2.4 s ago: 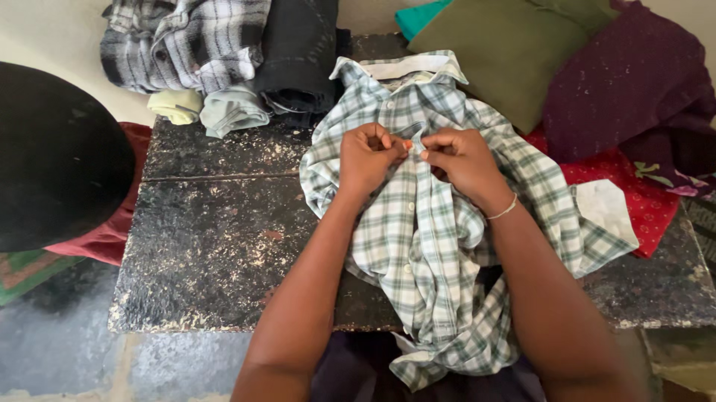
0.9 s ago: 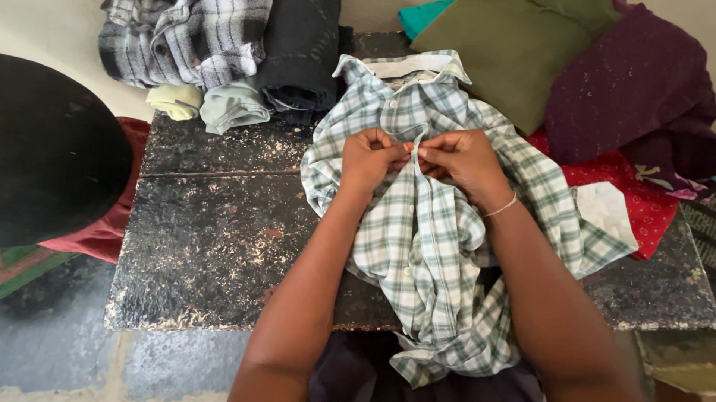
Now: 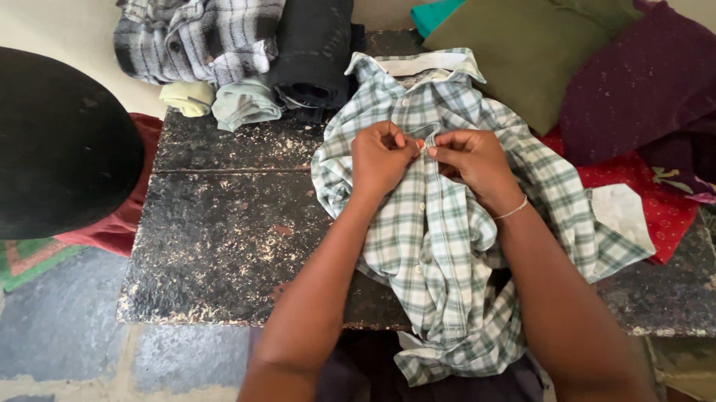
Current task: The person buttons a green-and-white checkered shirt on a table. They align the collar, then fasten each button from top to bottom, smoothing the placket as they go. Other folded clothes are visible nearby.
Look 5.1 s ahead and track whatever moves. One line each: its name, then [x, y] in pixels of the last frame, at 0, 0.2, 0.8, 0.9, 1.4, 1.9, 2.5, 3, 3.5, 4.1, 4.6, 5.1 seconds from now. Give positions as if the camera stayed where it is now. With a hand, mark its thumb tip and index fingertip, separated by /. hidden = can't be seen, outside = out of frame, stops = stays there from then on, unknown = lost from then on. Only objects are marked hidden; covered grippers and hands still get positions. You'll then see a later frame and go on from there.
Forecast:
left hand: [418, 142]/[403, 149] [418, 142]/[402, 152] [419, 150]/[416, 142] [420, 138]/[419, 142] [421, 147]/[418, 149] [416, 146]/[415, 140] [417, 150]/[400, 134] [418, 154]/[407, 140] [415, 152]/[399, 140] [413, 146]/[393, 135] [416, 152]/[400, 145] [423, 142]/[412, 136]

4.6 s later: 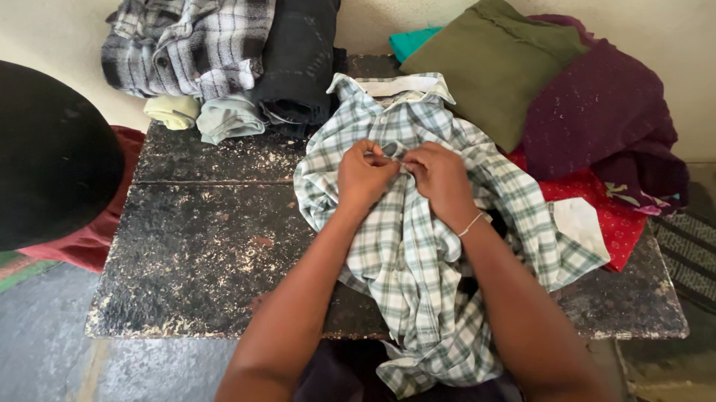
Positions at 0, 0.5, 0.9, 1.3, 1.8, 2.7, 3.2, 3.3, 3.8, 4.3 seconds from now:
left hand: [396, 164]/[381, 158] [402, 156]/[391, 149] [404, 159]/[395, 149] [406, 161]/[395, 154] [402, 161]/[385, 154] [399, 161]/[396, 167] [400, 157]/[400, 162] [401, 158]/[399, 162] [404, 164]/[395, 167] [403, 160]/[401, 168]

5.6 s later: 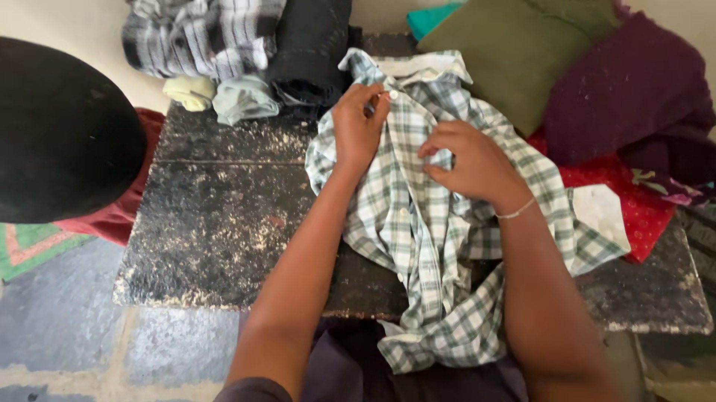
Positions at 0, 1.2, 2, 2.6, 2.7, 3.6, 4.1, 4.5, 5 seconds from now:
green-and-white checkered shirt: [427, 195] [429, 186] [430, 182] [429, 179] [428, 175] [425, 180] [427, 170] [427, 175] [430, 177]
left hand: [387, 96]/[383, 90] [398, 114]/[398, 108] [391, 187]/[395, 184] [352, 103]/[353, 103] [326, 90]/[331, 90] [400, 106]/[397, 109] [391, 107]/[395, 112] [392, 106]/[397, 113] [397, 112]/[401, 118]
right hand: [426, 170]/[426, 162] [431, 175]/[437, 181] [429, 164]/[439, 177] [431, 159]/[430, 164] [430, 166]/[428, 167] [425, 164]/[416, 145] [432, 217]/[412, 220] [389, 176]/[398, 163] [388, 192]/[400, 172]

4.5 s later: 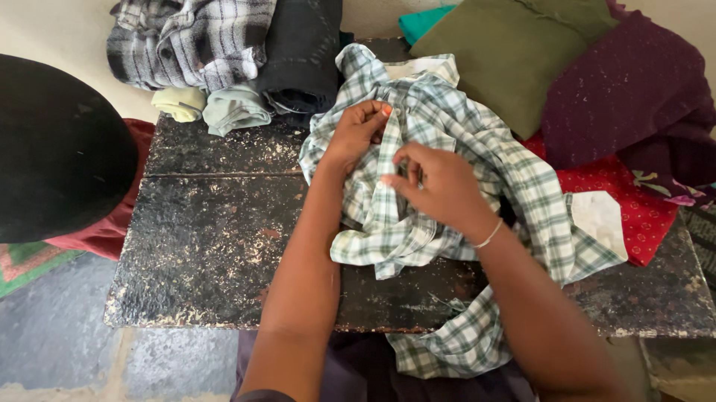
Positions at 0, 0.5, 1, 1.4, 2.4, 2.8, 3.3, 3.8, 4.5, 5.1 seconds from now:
left hand: [389, 109]/[394, 115] [394, 115]/[398, 120] [393, 121]/[396, 124] [373, 116]/[378, 116] [366, 119]/[371, 116] [381, 130]/[388, 125] [398, 151]/[390, 146] [391, 149]/[396, 150] [400, 143]/[402, 135] [401, 145]/[404, 138]
right hand: [386, 186]/[395, 171] [385, 202]/[398, 181] [398, 219]/[355, 188] [393, 193]/[393, 165] [403, 176]/[420, 176] [429, 164]/[434, 160] [423, 153]/[428, 155] [422, 168]/[425, 164] [415, 147]/[418, 140] [426, 133]/[434, 130]

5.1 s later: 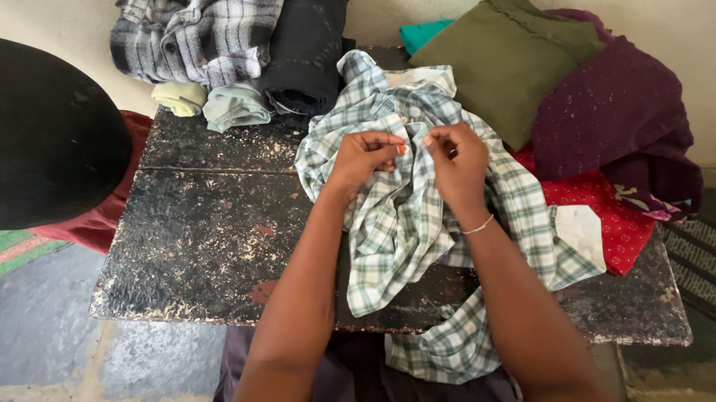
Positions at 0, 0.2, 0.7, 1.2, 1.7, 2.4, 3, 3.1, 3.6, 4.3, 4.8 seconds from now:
right hand: [424, 139]/[431, 136] [412, 146]/[419, 144] [413, 151]/[415, 149] [420, 148]/[413, 148] [410, 157]/[415, 154] [415, 150]/[416, 150] [410, 159]/[413, 156] stops

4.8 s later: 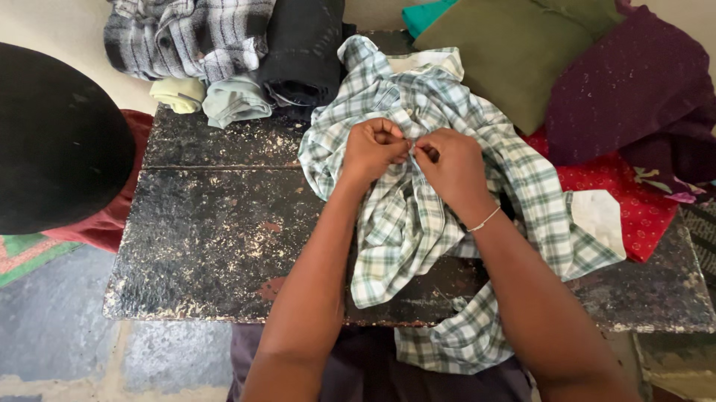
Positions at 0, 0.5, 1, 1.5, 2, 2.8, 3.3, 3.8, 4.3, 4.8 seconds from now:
left hand: [408, 142]/[399, 137] [402, 137]/[380, 136] [407, 137]/[393, 137] [416, 144]/[407, 146] [416, 144]/[408, 140] [416, 140]/[409, 137] [415, 140]/[412, 138] stops
right hand: [417, 151]/[420, 145] [417, 146]/[419, 136] [419, 143]/[422, 135] [421, 143]/[424, 137] [422, 143]/[424, 134] [424, 142]/[426, 135] [424, 138]/[426, 134] [425, 136]/[426, 132] [420, 144]/[424, 138] [422, 141]/[424, 134]

